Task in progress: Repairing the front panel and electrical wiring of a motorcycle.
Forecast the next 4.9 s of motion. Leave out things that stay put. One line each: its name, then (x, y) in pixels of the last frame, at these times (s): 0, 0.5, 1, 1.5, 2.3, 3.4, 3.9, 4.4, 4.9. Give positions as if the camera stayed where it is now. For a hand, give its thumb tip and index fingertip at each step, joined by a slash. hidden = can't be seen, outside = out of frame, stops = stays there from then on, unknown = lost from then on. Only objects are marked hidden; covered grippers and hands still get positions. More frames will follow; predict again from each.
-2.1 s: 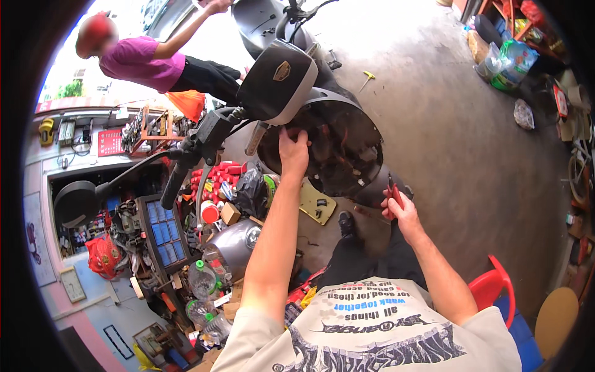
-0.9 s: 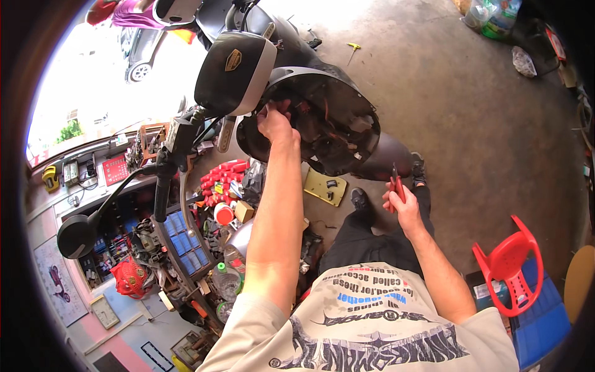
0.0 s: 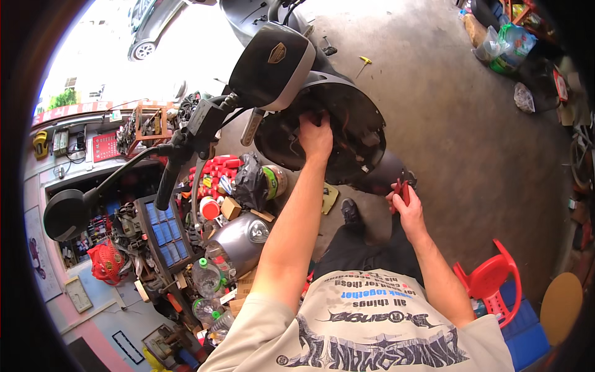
red-handled pliers: (402, 191) (361, 173) (334, 137) (338, 129) (337, 126) (356, 119) (407, 160) (440, 198) (441, 207)
left hand: (326, 114)/(313, 116) (316, 127)/(312, 119) (322, 124)/(316, 117) (326, 122)/(318, 115) (324, 123)/(316, 116) (323, 125)/(316, 115) (320, 127)/(316, 117) (317, 123)/(312, 115) (315, 120)/(311, 116)
right hand: (396, 195)/(393, 186) (362, 182)/(359, 176) (335, 142)/(334, 149) (340, 139)/(340, 143) (335, 133)/(334, 137) (348, 119)/(355, 117) (399, 160)/(399, 159) (434, 195)/(434, 194) (433, 206)/(433, 204)

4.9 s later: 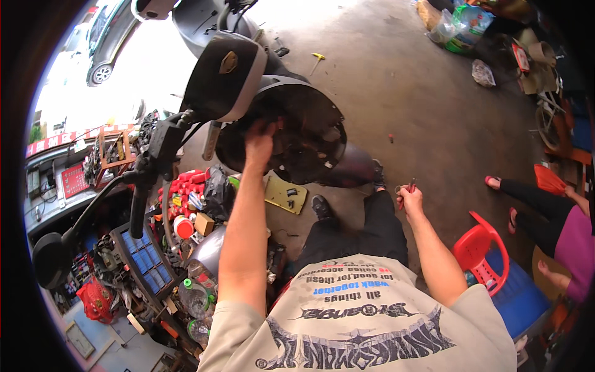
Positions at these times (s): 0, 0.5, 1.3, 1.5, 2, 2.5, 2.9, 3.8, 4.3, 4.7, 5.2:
red-handled pliers: (409, 190) (417, 198) (390, 170) (383, 163) (391, 166) (378, 208) (337, 210) (356, 217) (345, 206) stops
black wiring harness: (273, 125) (266, 124) hidden hidden hidden (258, 142) (255, 139) (255, 139) (255, 139) (255, 139) (271, 138)
left hand: (270, 124)/(266, 121) (268, 128)/(266, 127) (224, 147)/(215, 146) (211, 151)/(199, 150) (223, 146)/(210, 142) (261, 141)/(253, 135) (273, 258)/(272, 255) (301, 270)/(301, 269) (305, 247)/(304, 244) (301, 202)/(298, 197) (278, 141)/(268, 136)
right hand: (401, 189)/(400, 188) (412, 194)/(411, 197) (391, 157)/(392, 160) (386, 152)/(387, 151) (390, 161)/(389, 158) (381, 207)/(380, 204) (331, 211)/(331, 209) (349, 218)/(352, 215) (356, 214)/(357, 212) (406, 184)/(404, 183) (411, 189)/(408, 188)

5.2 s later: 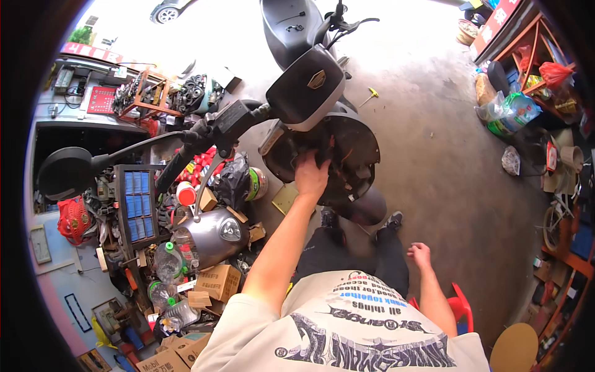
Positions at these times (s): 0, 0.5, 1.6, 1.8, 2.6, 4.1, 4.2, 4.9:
red-handled pliers: (343, 237) (343, 237) (343, 237) (343, 237) (345, 238) (367, 262) (371, 263) (332, 176)
black wiring harness: (318, 154) (317, 154) (304, 142) (285, 134) (266, 124) (312, 148) (313, 149) (323, 155)
left hand: (323, 160)/(316, 152) (323, 161)/(319, 152) (312, 151)/(307, 135) (293, 142)/(285, 125) (277, 137)/(272, 120) (314, 154)/(310, 142) (315, 154)/(311, 142) (321, 159)/(322, 147)
right hand: (413, 246)/(410, 244) (357, 220)/(355, 217) (369, 274)/(367, 272) (359, 265)/(358, 264) (345, 246)/(348, 242) (373, 259)/(373, 259) (376, 259)/(376, 257) (328, 185)/(325, 184)

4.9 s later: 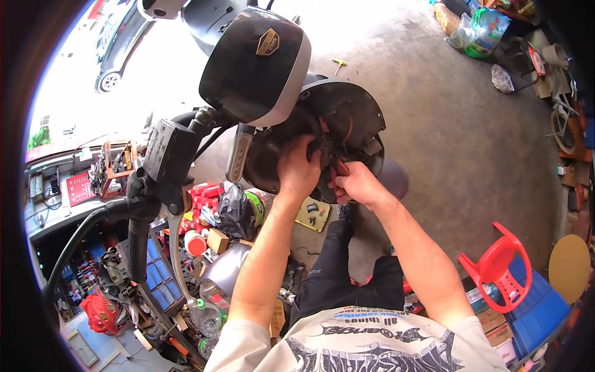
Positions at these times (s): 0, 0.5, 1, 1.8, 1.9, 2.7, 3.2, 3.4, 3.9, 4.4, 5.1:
red-handled pliers: (338, 168) (343, 161) (341, 162) (346, 139) (346, 140) (432, 222) (406, 234) (401, 229) (389, 219) stops
scooter handlebar with instrument housing and mirrors: (256, 67) (256, 67) (256, 67) (256, 67) (256, 67) (256, 67) (256, 67) (256, 67) (256, 67) (254, 69) (267, 85)
black wiring harness: (318, 147) (320, 147) (321, 146) (322, 146) (322, 147) (318, 158) (301, 157) (289, 163) (297, 155) stops
right hand: (338, 180)/(334, 181) (338, 170)/(336, 174) (329, 171)/(331, 177) (338, 141)/(341, 139) (337, 141)/(341, 139) (428, 224)/(429, 227) (407, 238)/(405, 245) (405, 237)/(405, 244) (421, 236)/(424, 233) (458, 217)/(458, 212) (426, 172)/(423, 166)

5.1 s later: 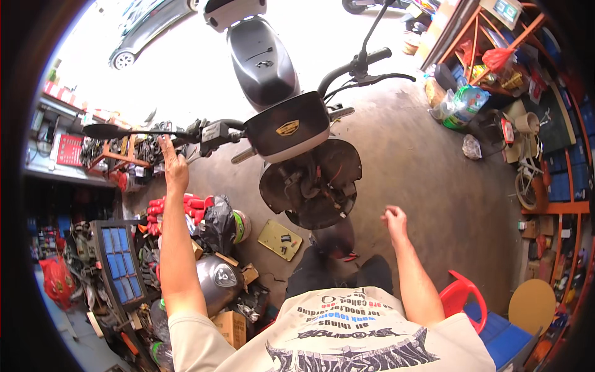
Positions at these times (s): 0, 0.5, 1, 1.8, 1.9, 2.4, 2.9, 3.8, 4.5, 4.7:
scooter handlebar with instrument housing and mirrors: (287, 127) (271, 142) (255, 150) (227, 178) (224, 180) (240, 184) (257, 171) (275, 167) (271, 169) (267, 168)
left hand: (175, 158)/(165, 138) (167, 174)/(157, 165) (181, 212)/(163, 191) (182, 199)/(176, 188) (181, 201)/(177, 193) (181, 202)/(174, 194) (191, 189)/(181, 168) (195, 187)/(177, 168) (193, 189)/(176, 170) (195, 184)/(178, 165)
right hand: (387, 212)/(385, 207) (344, 123)/(337, 121) (314, 114)/(304, 106) (315, 116)/(312, 116) (316, 115)/(312, 114) (312, 109)/(305, 108) (303, 136)/(297, 133) (299, 121)/(304, 126) (292, 124)/(297, 129) (305, 120)/(307, 120)

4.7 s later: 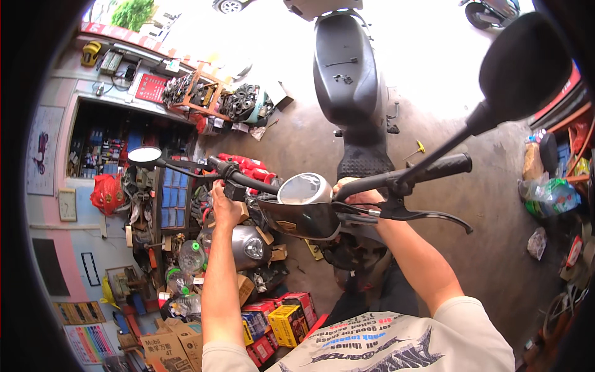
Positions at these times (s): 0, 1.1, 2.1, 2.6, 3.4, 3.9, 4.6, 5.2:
scooter handlebar with instrument housing and mirrors: (299, 211) (277, 204) (282, 205) (303, 214) stops
black switch with cable: hidden hidden (398, 175) (384, 170) (386, 171) (388, 167) (388, 172) (387, 172)
left hand: (233, 198)/(221, 179) (225, 202)/(211, 183) (206, 194)/(204, 180) (226, 191)/(233, 190) (336, 183)/(329, 184) (338, 182)/(330, 183) (331, 181)/(321, 180) (334, 170)/(331, 172)
right hand: (346, 188)/(348, 189) (343, 189)/(337, 190) (343, 195)/(342, 200) (334, 193)/(326, 194) (333, 191)/(325, 196) (334, 192)/(325, 198) (332, 195)/(326, 201) (338, 188)/(330, 193)

